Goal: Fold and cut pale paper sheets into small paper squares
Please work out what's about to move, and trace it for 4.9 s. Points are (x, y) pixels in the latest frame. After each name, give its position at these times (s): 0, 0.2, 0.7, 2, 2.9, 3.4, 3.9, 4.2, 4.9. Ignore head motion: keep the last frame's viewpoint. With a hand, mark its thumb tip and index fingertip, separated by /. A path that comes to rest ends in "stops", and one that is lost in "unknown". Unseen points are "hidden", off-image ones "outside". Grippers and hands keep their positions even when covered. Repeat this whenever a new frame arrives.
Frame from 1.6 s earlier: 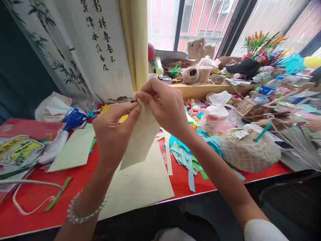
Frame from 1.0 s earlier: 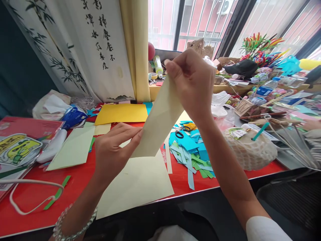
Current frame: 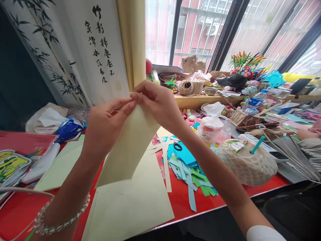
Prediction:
creased pale yellow paper sheet: (128, 144) (130, 144) (134, 133) (166, 114) (140, 139) (149, 138) (170, 121) (177, 114) (154, 125)
left hand: (135, 104)/(136, 100) (140, 107)/(139, 105) (142, 111)/(141, 110) (148, 119)/(149, 122) (146, 112)/(149, 111) (150, 117)/(153, 117) (152, 124)/(157, 126) (149, 124)/(152, 126) (151, 115)/(150, 117)
right hand: (131, 96)/(134, 103) (137, 99)/(140, 105) (138, 105)/(143, 109) (182, 87)/(186, 94) (143, 104)/(151, 111) (152, 99)/(157, 105) (189, 82)/(190, 89) (201, 79)/(200, 85) (161, 95)/(162, 99)

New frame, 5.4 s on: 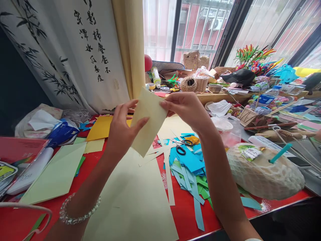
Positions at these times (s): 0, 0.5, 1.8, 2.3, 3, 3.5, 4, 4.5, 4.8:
creased pale yellow paper sheet: (148, 121) (141, 140) (145, 219) (144, 217) (147, 205) (148, 211) (150, 215) (150, 217) (150, 217)
right hand: (158, 102)/(163, 109) (143, 112)/(166, 115) outside outside/(168, 240) (147, 170)/(147, 156) (145, 177)/(144, 165) (148, 168)/(146, 172) stops

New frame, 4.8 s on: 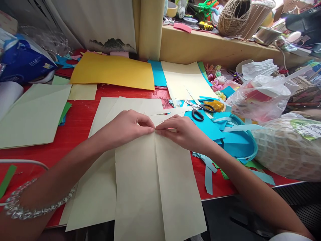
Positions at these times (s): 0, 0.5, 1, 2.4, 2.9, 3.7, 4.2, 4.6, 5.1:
creased pale yellow paper sheet: (157, 181) (158, 182) (154, 177) (162, 180) (155, 169) (156, 170) (156, 170) (157, 170) (154, 168)
left hand: (153, 128)/(154, 134) (153, 129)/(155, 134) (148, 127)/(149, 131) (155, 124)/(155, 129) (143, 142)/(146, 125) (143, 147)/(148, 130) (144, 148)/(148, 130) (145, 146)/(148, 129) (148, 149)/(144, 126)
right hand: (158, 130)/(153, 134) (158, 130)/(153, 135) (160, 127)/(156, 131) (160, 125)/(157, 128) (151, 141)/(149, 122) (154, 136)/(150, 123) stops

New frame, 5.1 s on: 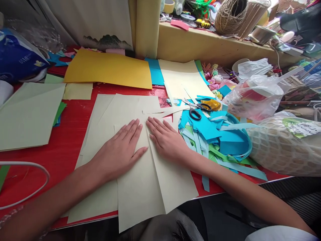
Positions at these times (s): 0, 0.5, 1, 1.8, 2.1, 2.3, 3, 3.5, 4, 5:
left hand: (146, 149)/(141, 126) (148, 149)/(142, 126) (139, 121)/(137, 120) (135, 120)/(132, 123) (135, 120)/(132, 123) (135, 121)/(132, 123) (134, 121)/(130, 122) (133, 124)/(128, 124) (132, 125)/(127, 125) (147, 151)/(143, 126)

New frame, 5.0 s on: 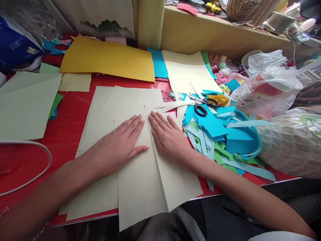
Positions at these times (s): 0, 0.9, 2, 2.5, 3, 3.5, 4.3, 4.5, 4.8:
creased pale yellow paper sheet: (154, 163) (157, 163) (156, 163) (154, 156) (154, 155) (155, 155) (157, 153) (153, 152) (152, 152)
left hand: (149, 148)/(145, 122) (153, 150)/(144, 123) (144, 144)/(142, 117) (146, 147)/(143, 117) (149, 150)/(145, 124) (152, 150)/(145, 125) (154, 151)/(143, 127) (149, 151)/(141, 126) (155, 157)/(149, 130)
right hand: (153, 131)/(148, 117) (154, 131)/(148, 116) (156, 131)/(148, 110) (150, 140)/(148, 119) (153, 133)/(148, 117) (153, 133)/(148, 117) (153, 133)/(149, 118) (155, 130)/(153, 114) (156, 138)/(152, 120)

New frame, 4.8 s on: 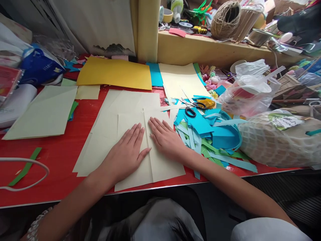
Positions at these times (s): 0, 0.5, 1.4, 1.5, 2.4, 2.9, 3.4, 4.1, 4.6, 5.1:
left hand: (149, 150)/(145, 129) (149, 149)/(144, 130) (146, 144)/(142, 130) (138, 130)/(135, 120) (124, 128)/(123, 115) (123, 130)/(122, 117) (123, 129)/(117, 115) (127, 140)/(116, 116) (126, 141)/(114, 120) (128, 144)/(116, 126)

